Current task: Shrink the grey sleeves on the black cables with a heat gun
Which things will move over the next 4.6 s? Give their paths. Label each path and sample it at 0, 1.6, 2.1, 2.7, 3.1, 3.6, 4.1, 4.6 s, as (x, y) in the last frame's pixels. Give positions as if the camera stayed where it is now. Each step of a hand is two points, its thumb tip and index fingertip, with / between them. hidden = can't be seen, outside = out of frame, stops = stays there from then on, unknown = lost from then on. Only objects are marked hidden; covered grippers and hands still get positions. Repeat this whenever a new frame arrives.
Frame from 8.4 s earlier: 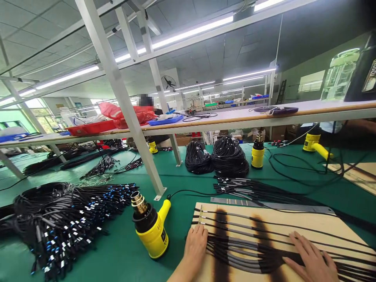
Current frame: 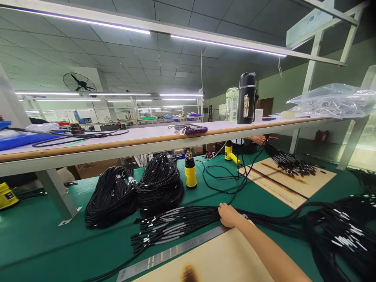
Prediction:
bundle of black cables with grey sleeves: (191, 219) (195, 259) outside outside outside outside outside outside
right hand: (220, 219)/(219, 214) outside/(207, 256) outside outside outside outside outside outside

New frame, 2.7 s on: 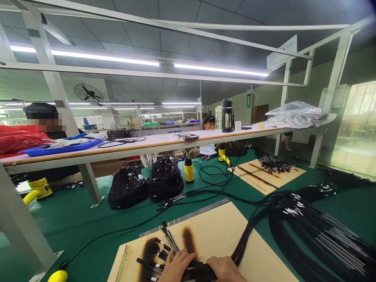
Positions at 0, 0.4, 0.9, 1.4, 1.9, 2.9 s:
bundle of black cables with grey sleeves: (197, 271) (193, 258) (190, 272) (191, 279) outside (196, 280)
left hand: outside/(196, 256) (175, 250)/(181, 252) (169, 280)/(178, 266) outside outside outside
right hand: outside/(206, 270) (208, 262)/(199, 257) (208, 279)/(199, 258) (232, 273)/(226, 265) outside outside

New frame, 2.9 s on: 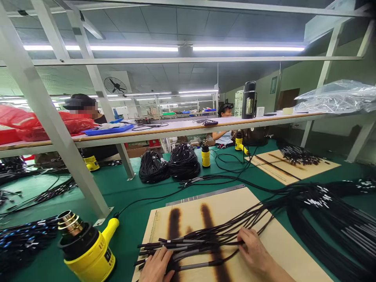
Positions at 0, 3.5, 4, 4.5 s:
bundle of black cables with grey sleeves: (211, 237) (212, 247) stops
black cable with grey sleeve: (197, 266) outside outside outside
left hand: (167, 271)/(173, 254) outside outside outside

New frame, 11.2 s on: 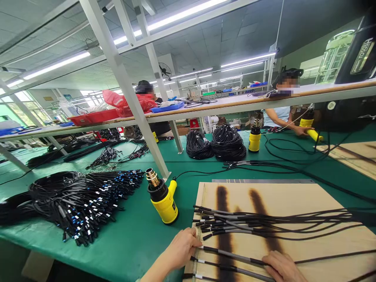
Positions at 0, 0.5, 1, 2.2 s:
black cable with grey sleeve: (241, 259) (249, 258) stops
left hand: (191, 249)/(193, 256) (193, 248)/(197, 257) (193, 245)/(196, 253) (204, 232)/(208, 237)

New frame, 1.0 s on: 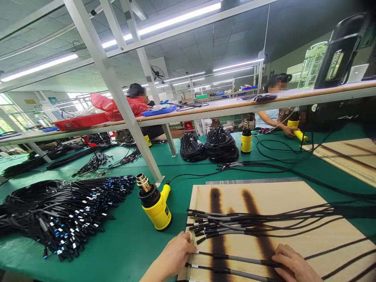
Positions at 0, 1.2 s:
left hand: (187, 251)/(191, 260) (198, 237)/(202, 242)

